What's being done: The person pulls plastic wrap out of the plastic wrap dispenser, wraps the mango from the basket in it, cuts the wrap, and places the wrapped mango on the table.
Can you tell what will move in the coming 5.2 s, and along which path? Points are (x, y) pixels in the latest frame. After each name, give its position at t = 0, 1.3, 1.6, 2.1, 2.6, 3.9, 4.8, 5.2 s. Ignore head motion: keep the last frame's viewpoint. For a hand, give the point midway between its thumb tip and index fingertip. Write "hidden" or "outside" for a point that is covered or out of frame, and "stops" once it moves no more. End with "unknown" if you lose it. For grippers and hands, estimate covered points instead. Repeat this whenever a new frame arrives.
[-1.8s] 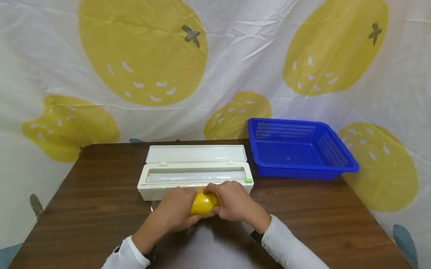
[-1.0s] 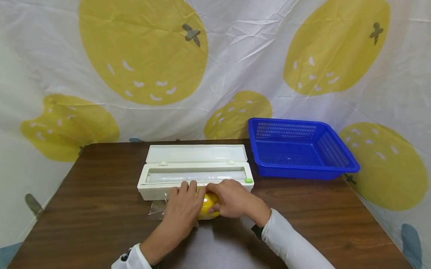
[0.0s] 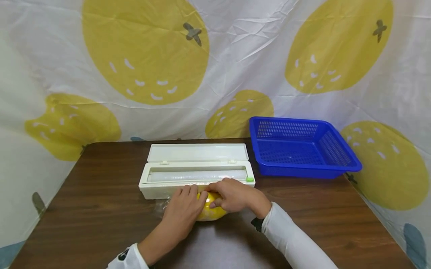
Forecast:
left hand: (195, 196) (197, 200) (197, 200) (198, 201) (198, 200) (198, 207) stops

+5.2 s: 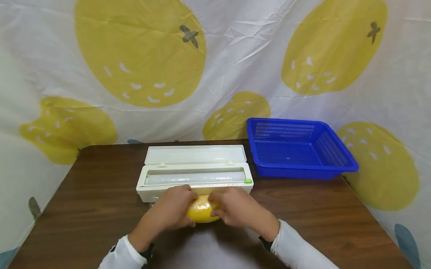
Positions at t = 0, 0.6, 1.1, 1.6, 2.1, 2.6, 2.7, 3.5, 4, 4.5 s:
left hand: (194, 208) (192, 207) (196, 202) (196, 197) (197, 198) (195, 203) (195, 204) (194, 203) (195, 204) (197, 201)

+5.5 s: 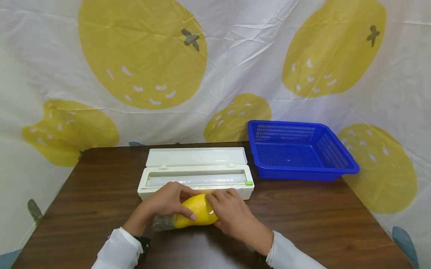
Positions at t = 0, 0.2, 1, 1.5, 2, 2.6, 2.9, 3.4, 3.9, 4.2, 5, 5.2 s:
left hand: (198, 201) (198, 202) (195, 205) (196, 209) (195, 212) (192, 207) (192, 209) (193, 211) (195, 206) (196, 206) (194, 204) (195, 202)

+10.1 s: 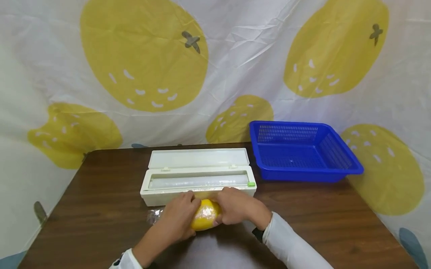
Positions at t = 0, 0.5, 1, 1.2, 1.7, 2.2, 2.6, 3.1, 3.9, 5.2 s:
left hand: (194, 213) (194, 211) (195, 210) (197, 206) (196, 206) (197, 209) (192, 206) (190, 208) (190, 206) (195, 204)

